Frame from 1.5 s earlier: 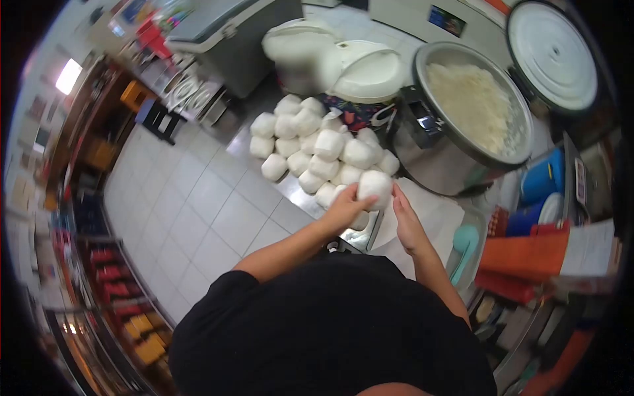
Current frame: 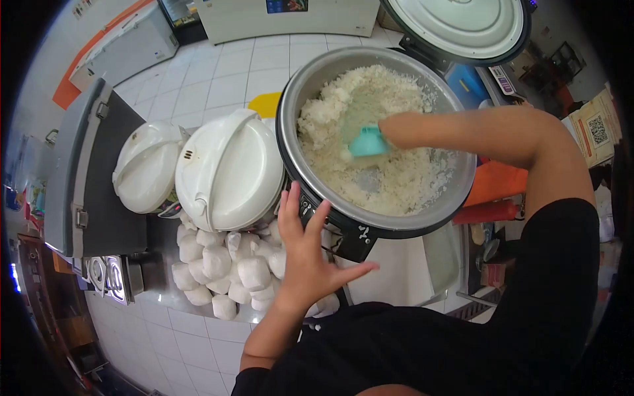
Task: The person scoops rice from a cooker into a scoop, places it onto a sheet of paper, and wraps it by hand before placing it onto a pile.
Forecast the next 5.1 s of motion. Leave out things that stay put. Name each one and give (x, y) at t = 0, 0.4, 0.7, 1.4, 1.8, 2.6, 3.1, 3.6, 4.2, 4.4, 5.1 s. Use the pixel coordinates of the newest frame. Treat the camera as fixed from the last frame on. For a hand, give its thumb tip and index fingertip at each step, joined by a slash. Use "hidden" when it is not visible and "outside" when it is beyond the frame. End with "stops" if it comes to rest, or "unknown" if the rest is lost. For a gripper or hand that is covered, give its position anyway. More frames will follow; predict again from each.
teal rice scoop: (369, 143) (367, 183) (378, 167) (366, 185) (363, 185) (415, 274) (390, 272) (436, 236) stops
white wrapping paper sheet: (390, 271) (390, 271) (390, 271) (390, 271) (390, 271) (390, 271) (390, 271) (399, 285) (390, 285) (394, 287) (400, 299)
round portion of rice: hidden hidden (372, 186) (362, 200) (363, 198) (409, 283) (403, 285) (398, 286) hidden hidden hidden
left hand: (374, 265)/(329, 200) (371, 249)/(329, 189) (374, 249)/(311, 189) (374, 248)/(320, 188) (371, 249)/(319, 191) (373, 298)/(340, 288) (371, 316)/(382, 302) (381, 310)/(379, 304) (374, 294)/(366, 294) (383, 299)/(381, 290) (396, 304)/(404, 293)
right hand: (396, 140)/(392, 135) (381, 188)/(396, 188) (397, 171)/(408, 168) (392, 186)/(403, 183) (390, 191)/(407, 191) (427, 278)/(427, 286) (409, 287)/(409, 269) (420, 301)/(418, 288) (404, 278)/(408, 271) (398, 268)/(397, 250) (410, 293)/(408, 290)

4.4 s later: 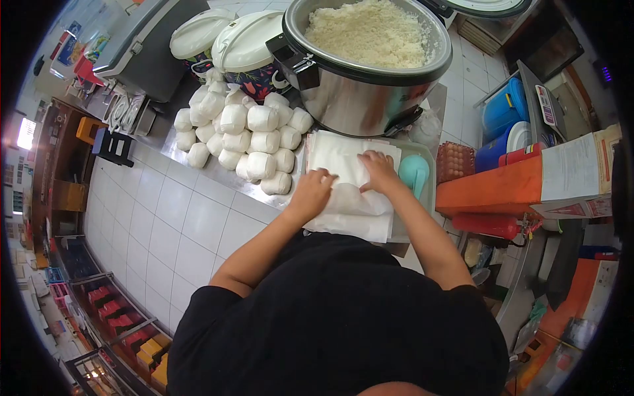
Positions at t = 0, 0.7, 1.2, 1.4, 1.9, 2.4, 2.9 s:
left hand: (329, 194)/(330, 180) (334, 192)/(346, 179) (326, 210)/(324, 207) (322, 208)/(323, 204) (331, 195)/(328, 185) (331, 199)/(325, 196) (345, 206)/(350, 196)
right hand: (361, 184)/(366, 163) (362, 213)/(360, 208) (354, 215)/(359, 211) (352, 209)/(355, 207) (360, 196)/(364, 184) (365, 205)/(368, 211) (346, 192)/(354, 196)

